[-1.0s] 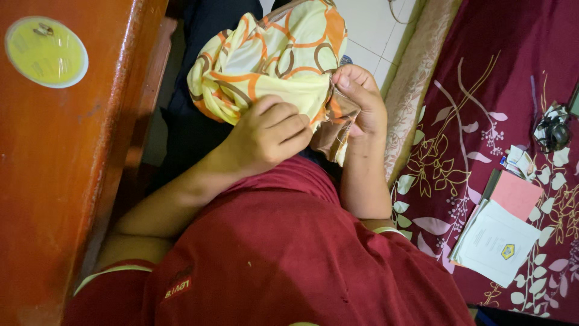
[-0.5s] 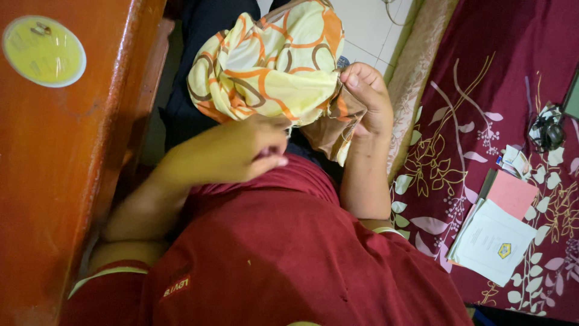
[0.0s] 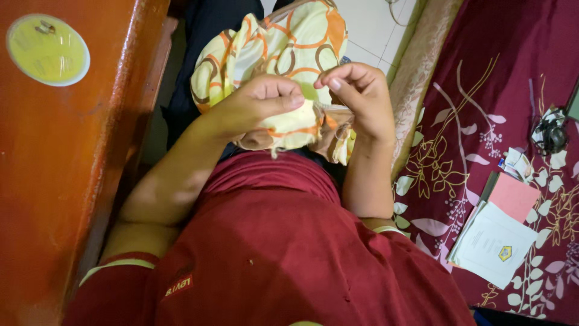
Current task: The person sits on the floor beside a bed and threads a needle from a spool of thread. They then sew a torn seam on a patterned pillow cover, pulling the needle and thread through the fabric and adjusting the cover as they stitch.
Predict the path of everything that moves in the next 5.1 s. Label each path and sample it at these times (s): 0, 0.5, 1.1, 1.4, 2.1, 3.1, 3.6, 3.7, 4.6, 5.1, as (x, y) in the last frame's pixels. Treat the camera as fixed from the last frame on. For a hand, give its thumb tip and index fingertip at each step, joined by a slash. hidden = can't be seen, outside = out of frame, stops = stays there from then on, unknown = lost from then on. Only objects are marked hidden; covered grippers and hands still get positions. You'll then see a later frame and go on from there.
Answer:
sewing needle with thread: (311, 85) (342, 71) (306, 93) (316, 94) (312, 91) (286, 108) (273, 117) (261, 122) (267, 111) (272, 111)
left hand: (299, 101)/(294, 115) (285, 85)/(289, 93) (275, 83)/(282, 83) (281, 108)/(276, 101) (273, 97)/(260, 91) (254, 71)/(256, 61) (257, 79)/(248, 75) (258, 79)/(244, 76) (252, 77)/(246, 85) (260, 106)/(252, 90)
right hand: (331, 82)/(328, 82) (343, 75)/(340, 75) (317, 93)/(314, 99) (331, 86)/(325, 95) (325, 86)/(319, 94) (268, 132)/(263, 134) (284, 116)/(281, 113) (274, 124)/(271, 118) (277, 114)/(272, 110) (282, 113)/(278, 111)

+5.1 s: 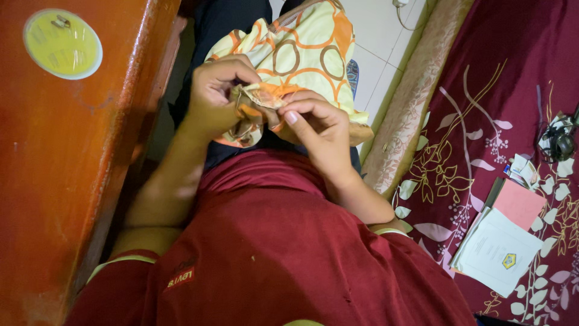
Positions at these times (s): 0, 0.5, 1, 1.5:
sewing needle with thread: (278, 112) (283, 122) (296, 110) (307, 147)
left hand: (266, 106)/(258, 91) (236, 101)/(229, 89) (238, 111)/(241, 96) (251, 70)/(245, 65)
right hand: (287, 114)/(283, 112) (293, 122)/(289, 120) (304, 111)/(303, 107) (323, 142)/(317, 143)

